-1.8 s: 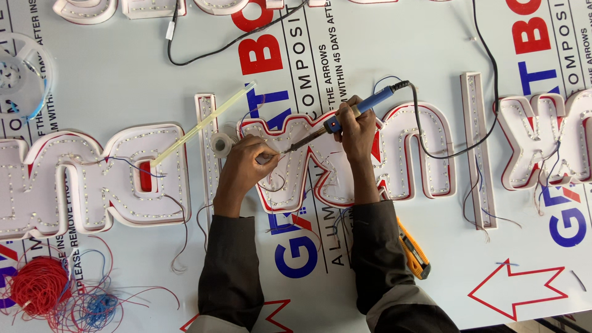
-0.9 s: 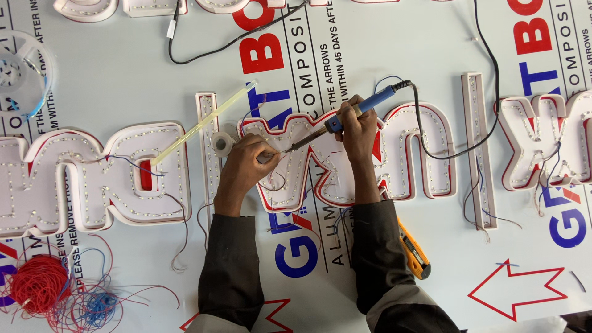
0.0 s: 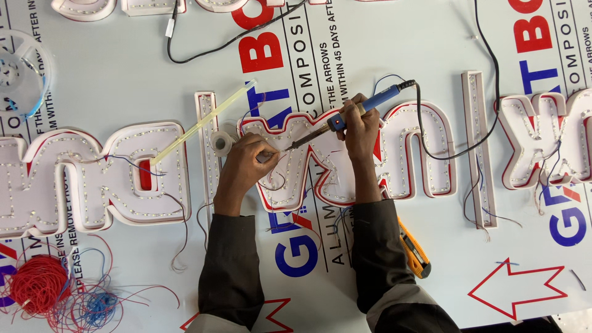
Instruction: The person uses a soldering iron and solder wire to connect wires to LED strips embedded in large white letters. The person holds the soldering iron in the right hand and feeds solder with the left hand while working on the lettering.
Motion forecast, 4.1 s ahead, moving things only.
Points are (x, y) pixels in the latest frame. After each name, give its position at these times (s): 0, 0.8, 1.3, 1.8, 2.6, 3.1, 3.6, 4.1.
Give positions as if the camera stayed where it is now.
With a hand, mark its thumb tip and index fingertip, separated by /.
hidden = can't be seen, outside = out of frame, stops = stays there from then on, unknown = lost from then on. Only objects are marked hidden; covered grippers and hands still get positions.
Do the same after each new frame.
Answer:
blue soldering iron: (356, 109) (353, 110) (351, 110) (354, 110) (356, 109) (354, 110) (359, 109) (412, 103)
left hand: (277, 154)/(276, 155) (281, 155)/(277, 156) (281, 155)/(276, 156) (280, 154)/(276, 155) (279, 154)/(276, 154) (281, 155)/(276, 154) (276, 149)/(274, 148) (232, 162)/(229, 160)
right hand: (348, 102)/(342, 110) (343, 103)/(338, 110) (342, 105)/(338, 110) (345, 102)/(341, 109) (346, 101)/(342, 110) (344, 101)/(340, 109) (351, 100)/(346, 109) (422, 89)/(413, 96)

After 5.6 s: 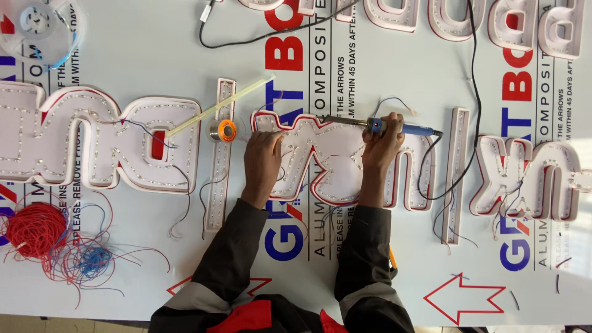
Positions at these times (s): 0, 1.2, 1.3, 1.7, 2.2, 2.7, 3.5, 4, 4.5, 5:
blue soldering iron: (384, 127) (357, 120) (356, 120) (355, 120) (354, 119) (356, 118) (355, 119) (356, 118) (360, 119) (361, 120)
strand of solder wire: (280, 132) (282, 131) (281, 132) (284, 132) (284, 131) (285, 131) (285, 131) (285, 131) (285, 136) (289, 141)
right hand: (396, 114)/(384, 120) (357, 109)/(350, 117) (357, 110)/(353, 121) (353, 109)/(347, 116) (353, 108)/(347, 116) (357, 111)/(352, 120) (356, 111)/(351, 120) (357, 109)/(352, 120) (360, 108)/(352, 116) (364, 107)/(356, 115)

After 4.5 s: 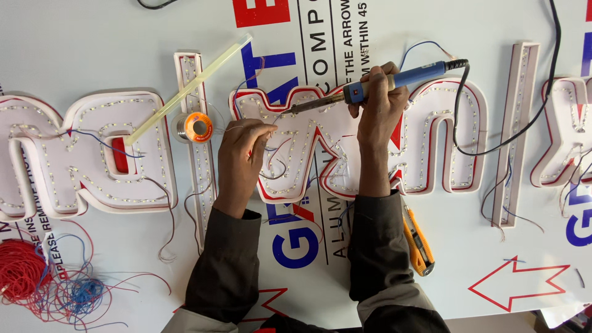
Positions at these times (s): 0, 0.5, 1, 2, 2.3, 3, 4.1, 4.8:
strand of solder wire: (273, 126) (279, 132) stops
left hand: (268, 133)/(276, 127) (280, 134)/(282, 131) stops

